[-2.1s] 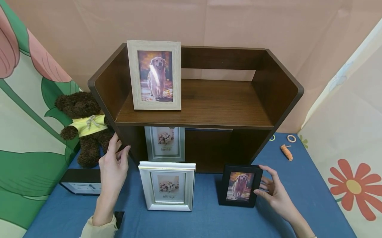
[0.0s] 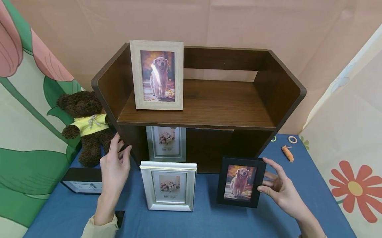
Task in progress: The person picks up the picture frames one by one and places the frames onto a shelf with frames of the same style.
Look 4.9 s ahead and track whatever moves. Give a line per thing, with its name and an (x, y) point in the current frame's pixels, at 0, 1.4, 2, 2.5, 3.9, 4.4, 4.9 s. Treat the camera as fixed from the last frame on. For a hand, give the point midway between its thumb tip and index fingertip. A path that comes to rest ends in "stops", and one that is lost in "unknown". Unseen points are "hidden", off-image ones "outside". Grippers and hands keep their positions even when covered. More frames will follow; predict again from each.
black picture frame with dog photo: (241, 182) (240, 175) (243, 170) (244, 167) (245, 151) (245, 147) (245, 141)
right hand: (258, 172) (260, 166) (266, 163) (268, 159) (273, 143) (274, 138) (275, 131)

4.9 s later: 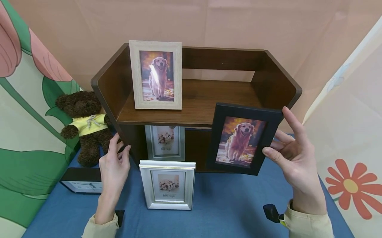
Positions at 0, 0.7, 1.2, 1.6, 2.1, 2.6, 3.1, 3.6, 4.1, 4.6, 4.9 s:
black picture frame with dog photo: (243, 139) (239, 129) (240, 122) (239, 115) (236, 103) (236, 96) (232, 89) (229, 84) (227, 81) stops
right hand: (272, 129) (270, 118) (273, 111) (271, 103) (268, 91) (266, 82) (260, 74) (255, 68) (252, 64) (248, 67) (247, 69)

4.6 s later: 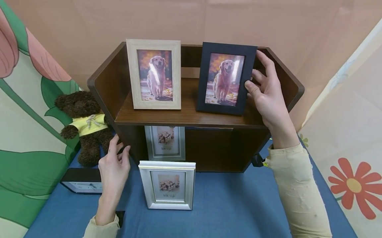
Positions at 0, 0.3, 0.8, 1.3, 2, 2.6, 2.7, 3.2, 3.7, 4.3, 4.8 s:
right hand: (248, 65) (247, 67) (253, 66) (255, 76) (254, 97) (246, 125) (244, 128) (230, 144) (214, 162) (207, 171) (198, 182)

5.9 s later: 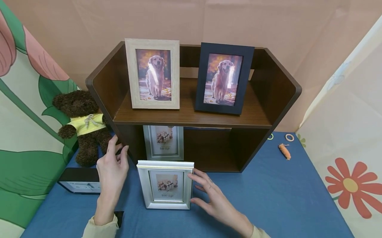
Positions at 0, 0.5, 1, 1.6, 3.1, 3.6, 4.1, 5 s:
shiny silver-white picture frame with flower photo: (167, 184) (167, 184) (167, 184) (167, 184) (169, 184) (176, 181) (182, 176) (200, 163)
right hand: (187, 188) (183, 189) (182, 188) (183, 187) (187, 186) (194, 182) (201, 178) (217, 163)

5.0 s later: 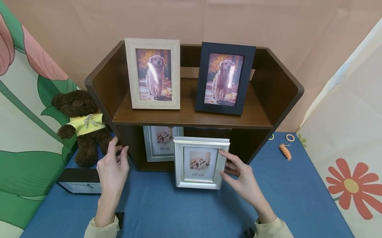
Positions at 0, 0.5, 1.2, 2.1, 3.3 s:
shiny silver-white picture frame with flower photo: (200, 163) (207, 155) (210, 148) (209, 143) (210, 144)
right hand: (218, 164) (224, 155) (226, 145) (226, 141) (226, 140)

